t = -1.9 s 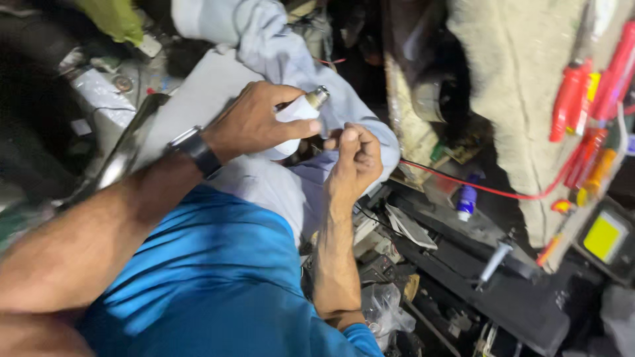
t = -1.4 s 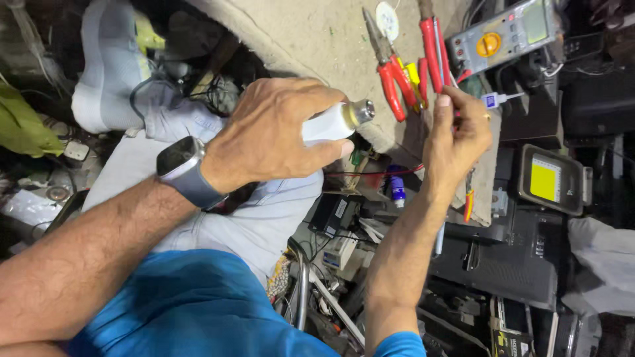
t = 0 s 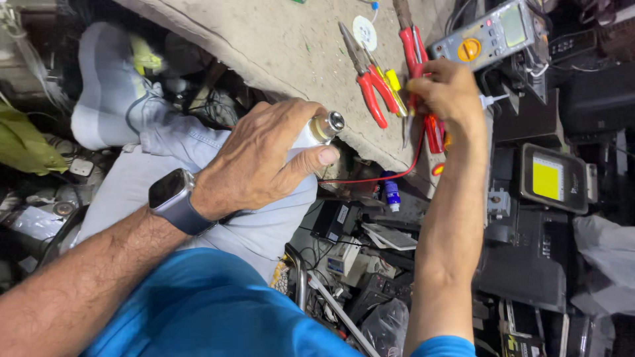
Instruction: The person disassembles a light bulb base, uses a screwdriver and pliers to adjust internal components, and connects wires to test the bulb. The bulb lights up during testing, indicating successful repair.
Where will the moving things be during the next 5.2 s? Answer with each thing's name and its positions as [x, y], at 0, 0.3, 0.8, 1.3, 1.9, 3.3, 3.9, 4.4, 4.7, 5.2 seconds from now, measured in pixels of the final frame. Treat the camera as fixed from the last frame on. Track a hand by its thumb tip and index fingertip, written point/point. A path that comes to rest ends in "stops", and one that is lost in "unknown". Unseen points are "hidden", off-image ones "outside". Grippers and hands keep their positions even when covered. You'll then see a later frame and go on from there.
white LED bulb with metal base: [310, 135] [287, 123] [275, 98] [275, 89] [275, 88] [277, 90] [267, 92] stops
red-handled knife: [411, 103] [498, 103] [383, 88] [357, 88] [358, 91] [356, 94] [375, 92] [314, 153] [313, 151] [310, 144]
left hand: [332, 157]/[324, 115] [310, 144]/[299, 102] [306, 116]/[284, 78] [298, 100]/[280, 64] [297, 98]/[279, 59] [297, 99]/[278, 56] [295, 106]/[278, 59] stops
right hand: [420, 80]/[423, 68] [547, 99]/[521, 102] [405, 92]/[415, 82] [362, 81]/[376, 81] [359, 83]/[375, 83] [356, 85]/[370, 86] [393, 97]/[408, 85] [326, 132]/[348, 125] [319, 131]/[342, 126] [319, 126]/[340, 121]

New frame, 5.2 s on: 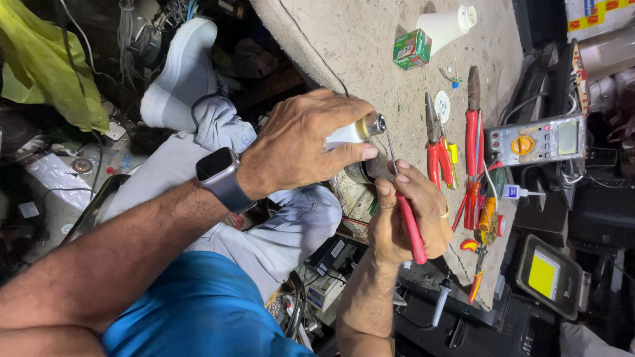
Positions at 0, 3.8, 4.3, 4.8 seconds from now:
white LED bulb with metal base: [347, 134] hidden hidden [391, 48]
white two-wire test cable: hidden hidden [158, 214] [132, 211]
left hand: [372, 153]/[368, 113] [31, 148]/[52, 151] [38, 141]/[81, 141] [69, 96]/[96, 114]

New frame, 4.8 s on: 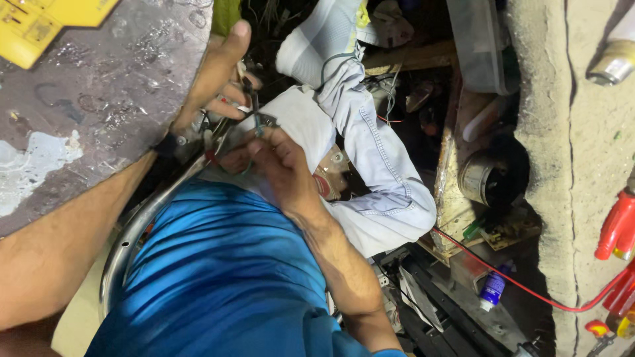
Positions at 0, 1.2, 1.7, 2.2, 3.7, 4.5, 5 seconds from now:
white two-wire test cable: [250, 149] [339, 148] [317, 164] [337, 166] [607, 179] [573, 130] [569, 128]
left hand: [237, 17]/[249, 42] [288, 6]/outside unknown
right hand: [256, 146]/[244, 142] [367, 117]/[365, 124] [337, 138]/[335, 142] [362, 147]/[360, 151] outside [604, 132]/[602, 151] [596, 129]/[591, 150]

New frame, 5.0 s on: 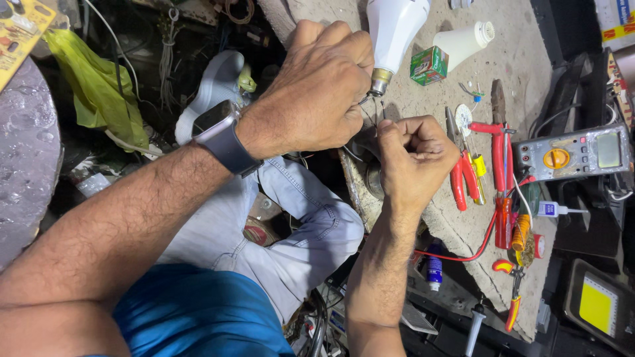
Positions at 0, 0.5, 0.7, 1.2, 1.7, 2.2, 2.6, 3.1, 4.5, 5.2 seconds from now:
white LED bulb with metal base: [395, 32] [395, 32] [395, 32] [395, 32] [403, 18] [400, 22] [400, 21] [400, 22] [400, 21] [398, 16]
white two-wire test cable: [369, 126] [369, 124] [368, 124] [365, 127] [319, 136] [319, 135] [319, 135] [317, 134] [342, 144] [344, 145]
left hand: [351, 110]/[350, 98] [348, 108]/[348, 98] [350, 110]/[348, 99] [350, 106]/[348, 100] [355, 103]/[408, 68] [357, 106]/[400, 77] [357, 104]/[400, 79] [360, 105]/[401, 80] [371, 108]/[403, 81] [362, 104]/[402, 82]

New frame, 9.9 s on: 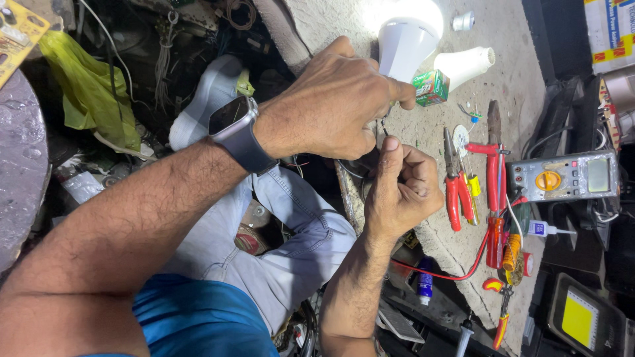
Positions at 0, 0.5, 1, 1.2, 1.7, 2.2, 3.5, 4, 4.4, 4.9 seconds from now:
left hand: [369, 129]/[409, 105] [361, 124]/[408, 105] [361, 126]/[406, 108] [361, 126]/[407, 107] [357, 123]/[405, 106] [359, 124]/[407, 107] [371, 131]/[407, 107] stops

